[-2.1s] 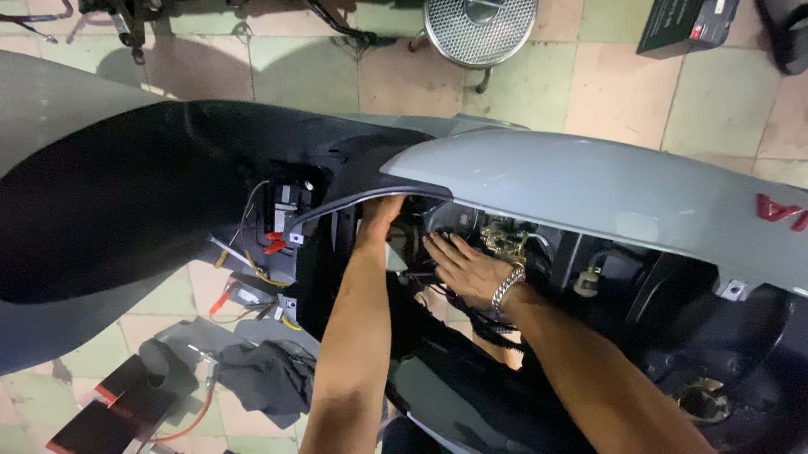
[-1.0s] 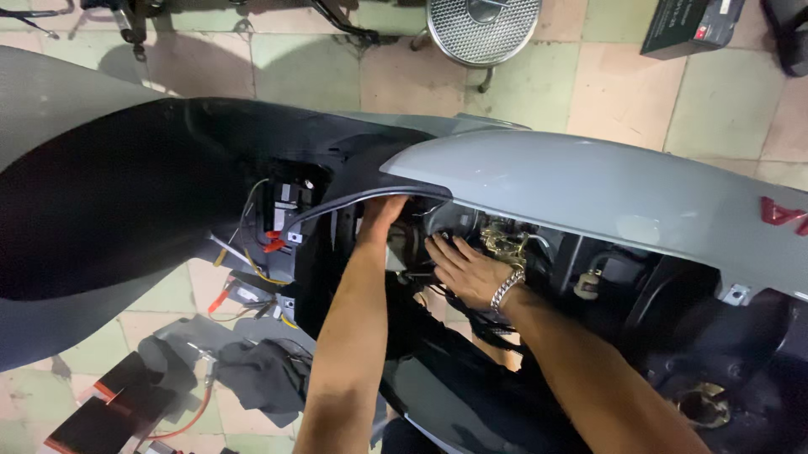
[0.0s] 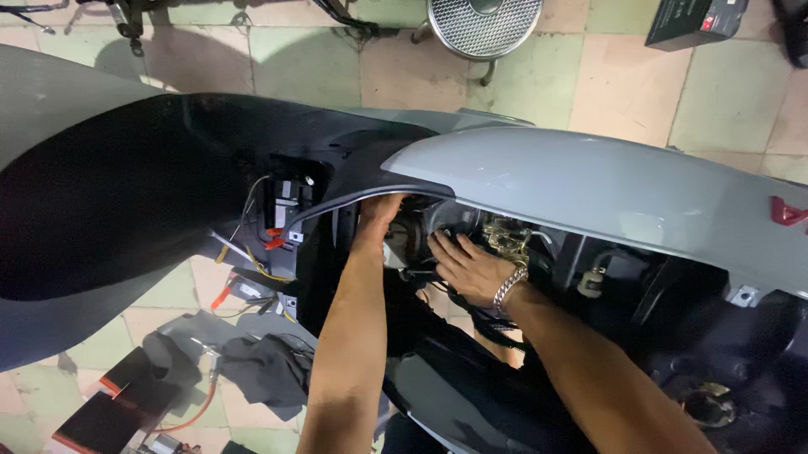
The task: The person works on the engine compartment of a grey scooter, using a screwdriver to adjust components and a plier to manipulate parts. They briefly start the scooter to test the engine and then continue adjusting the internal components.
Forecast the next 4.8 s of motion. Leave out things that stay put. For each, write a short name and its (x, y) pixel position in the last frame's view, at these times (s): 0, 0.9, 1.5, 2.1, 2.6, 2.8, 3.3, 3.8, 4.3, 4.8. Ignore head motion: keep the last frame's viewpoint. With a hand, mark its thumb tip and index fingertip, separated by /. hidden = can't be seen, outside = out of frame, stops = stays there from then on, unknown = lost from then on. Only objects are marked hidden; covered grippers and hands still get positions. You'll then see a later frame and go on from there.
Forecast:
silver tube socket wrench: hidden hidden hidden (404, 202) (400, 208) (409, 214) outside hidden hidden hidden
black-handled screwdriver: hidden hidden hidden (443, 241) (415, 206) (422, 227) outside hidden hidden hidden
left hand: (408, 179)/(396, 166) (405, 180)/(397, 174) (391, 174)/(386, 167) (396, 181)/(388, 169) (402, 188)/(405, 180) (409, 197)/(401, 196) outside unknown
right hand: (458, 280)/(451, 263) (461, 281)/(449, 263) (458, 279)/(454, 264) (431, 237)/(437, 242) (400, 212)/(406, 195) (404, 225)/(417, 206) outside unknown

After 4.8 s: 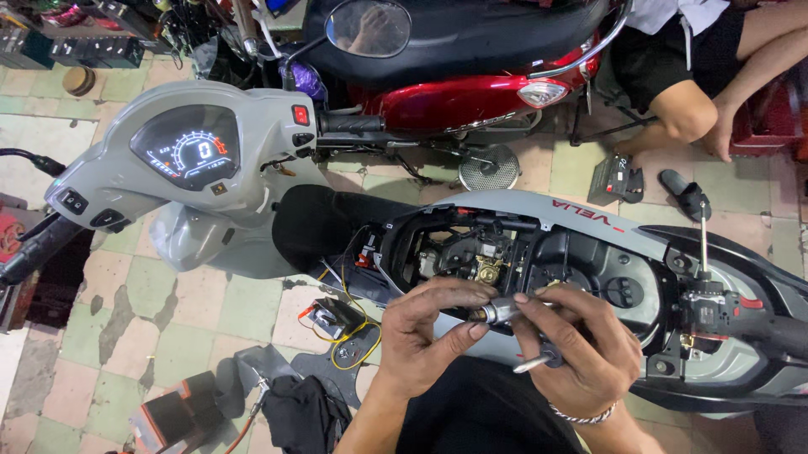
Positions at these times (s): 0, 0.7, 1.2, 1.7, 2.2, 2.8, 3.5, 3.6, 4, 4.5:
spark plug: (480, 314) (486, 318) (482, 318) (411, 264) (421, 364) hidden hidden hidden (318, 370) (299, 351)
silver tube socket wrench: (502, 309) (504, 315) (482, 324) (578, 352) (502, 359) (424, 357) (394, 354) (376, 350) (352, 365) (352, 365)
black-handled screwdriver: (542, 358) (546, 364) (538, 351) (613, 329) (495, 351) (375, 363) (351, 351) (338, 346) (317, 344) hidden
left hand: (486, 330)/(483, 299) (495, 336)/(487, 305) (491, 330)/(485, 307) (398, 268)/(398, 251) (429, 360)/(432, 360) (337, 412)/(354, 412) (338, 376)/(347, 370) (337, 369)/(344, 366) (318, 365)/(317, 365) (289, 354)/(279, 348)
right hand: (515, 317)/(526, 297) (523, 318)/(531, 301) (510, 327)/(516, 303) (597, 325)/(587, 326) (485, 342)/(475, 342) (373, 368)/(375, 371) (355, 358)/(360, 356) (344, 355)/(346, 351) (331, 356)/(339, 357) (312, 344)/(314, 356)

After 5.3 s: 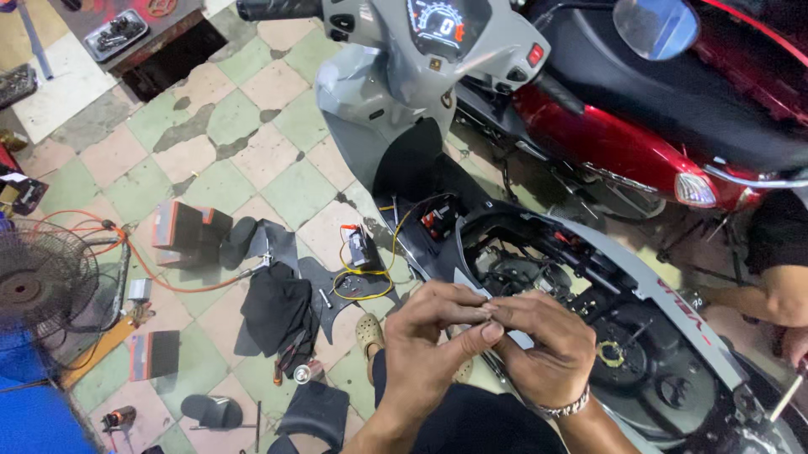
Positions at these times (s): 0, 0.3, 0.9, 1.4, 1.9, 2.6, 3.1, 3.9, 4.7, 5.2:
spark plug: (487, 315) (513, 335) (504, 344) (485, 365) (462, 300) (458, 260) (535, 245) (532, 276) (505, 269) hidden
black spark plug cap with lead: hidden hidden hidden hidden hidden hidden (536, 275) (537, 288) (513, 282) hidden
left hand: (497, 331)/(487, 310) (500, 325)/(505, 323) (492, 341)/(494, 338) (486, 376)/(482, 359) (456, 288)/(458, 293) (456, 249)/(457, 257) (533, 236)/(533, 241) (536, 275)/(526, 282) (518, 296)/(517, 290) (369, 362)/(370, 362)
right hand: (483, 321)/(494, 309) (500, 349)/(513, 326) (490, 352)/(504, 335) (488, 376)/(498, 353) (492, 314)/(491, 314) (486, 277)/(494, 272) (539, 282)/(543, 283) (542, 294)/(538, 293) (511, 280)/(515, 282) (483, 268)/(492, 257)

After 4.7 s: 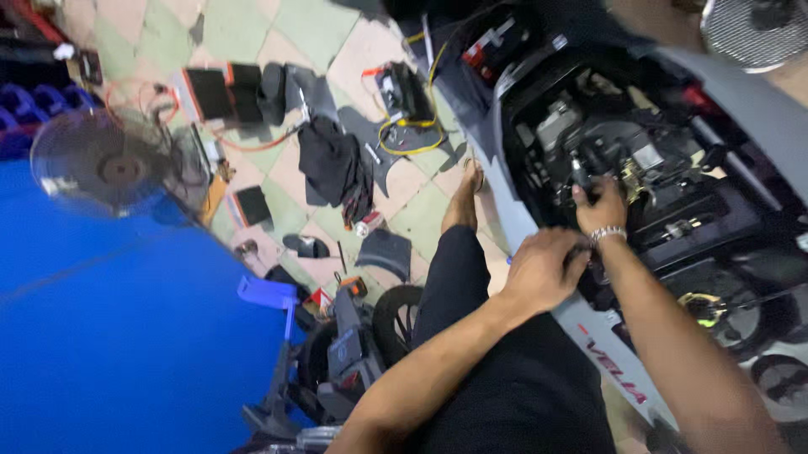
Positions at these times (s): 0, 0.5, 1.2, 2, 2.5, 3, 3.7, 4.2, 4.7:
spark plug: (577, 168) hidden hidden hidden hidden hidden (595, 182) (616, 176) hidden
red and black pliers: (333, 251) (333, 251) (359, 214) (440, 290) (604, 350) (667, 364) (649, 254) (639, 236) (635, 237)
black spark plug cap with lead: (587, 188) hidden hidden hidden hidden hidden (616, 182) (632, 173) (629, 173)
left hand: (583, 261)/(583, 248) (396, 303)/(398, 303) (373, 226)/(364, 222) (430, 326)/(434, 302) (576, 429)/(574, 405) (577, 210)/(583, 197) (603, 197)/(617, 170) (611, 189)/(636, 165) (607, 190)/(625, 161)
right hand: (584, 187)/(592, 185) (531, 208)/(547, 187) (398, 228)/(402, 224) (414, 322)/(442, 276) (580, 360)/(568, 332) (663, 368)/(638, 356) (639, 286)/(632, 280) (622, 265)/(621, 259) (613, 249)/(607, 254)

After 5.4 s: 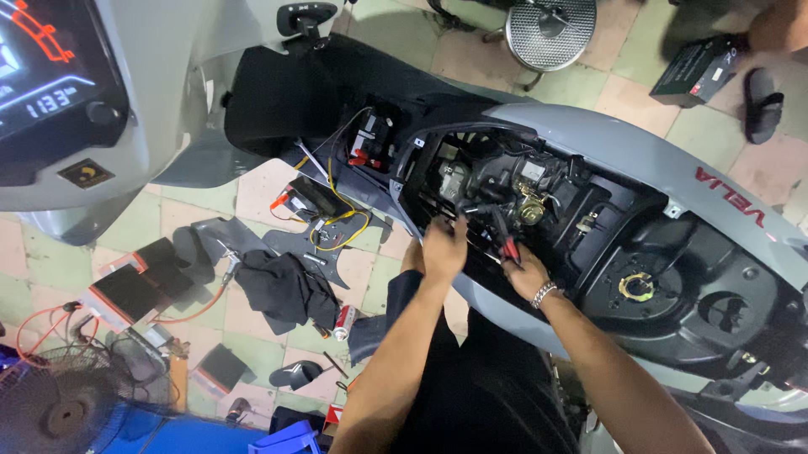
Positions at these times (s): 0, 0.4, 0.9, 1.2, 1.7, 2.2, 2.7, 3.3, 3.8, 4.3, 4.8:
red and black pliers: (508, 245) (511, 248) (504, 253) (499, 247) (503, 250) (474, 226) (478, 226) (459, 218) (453, 215) (475, 233) (491, 234)
left hand: (462, 220)/(450, 224) (466, 204)/(463, 206) (466, 206)/(461, 201) (475, 213)/(468, 201) (472, 225)/(471, 216) (452, 241)/(454, 233) (447, 243)/(450, 237) (426, 239)/(429, 232) (426, 240)/(430, 231) (439, 239)/(442, 232) (451, 249)/(454, 242)
right hand: (504, 261)/(503, 254) (502, 268)/(502, 269) (500, 271)/(505, 273) (490, 263)/(493, 268) (499, 235)/(497, 255) (474, 208)/(474, 229) (480, 201)/(473, 226) (461, 197)/(457, 221) (449, 213)/(452, 236) (479, 215)/(471, 229) (480, 244)/(502, 237)

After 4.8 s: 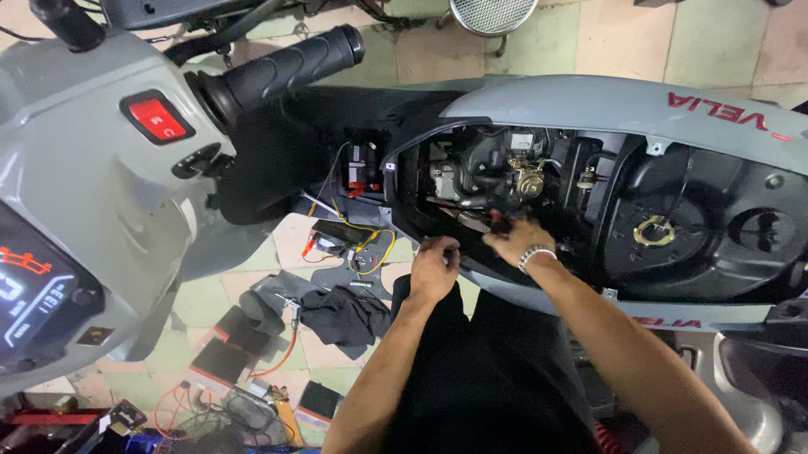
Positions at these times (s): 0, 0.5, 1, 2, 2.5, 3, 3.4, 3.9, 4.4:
red and black pliers: (494, 224) (539, 180) (538, 153) (532, 155) (532, 163) (528, 170) (531, 169) (532, 154) (533, 148)
left hand: (455, 253)/(455, 245) (450, 251)/(450, 245) (459, 254)/(457, 245) (459, 261)/(459, 253) (328, 184)/(311, 171) (286, 60)/outside (285, 73)/outside (257, 112)/(317, 60) (246, 70)/(295, 55)
right hand: (484, 239)/(507, 224) (528, 201)/(544, 178) (533, 168)/(552, 162) (528, 172)/(553, 170) (527, 177)/(551, 164) (525, 184)/(542, 166) (528, 183)/(551, 173) (532, 169)/(549, 169) (533, 164)/(548, 164)

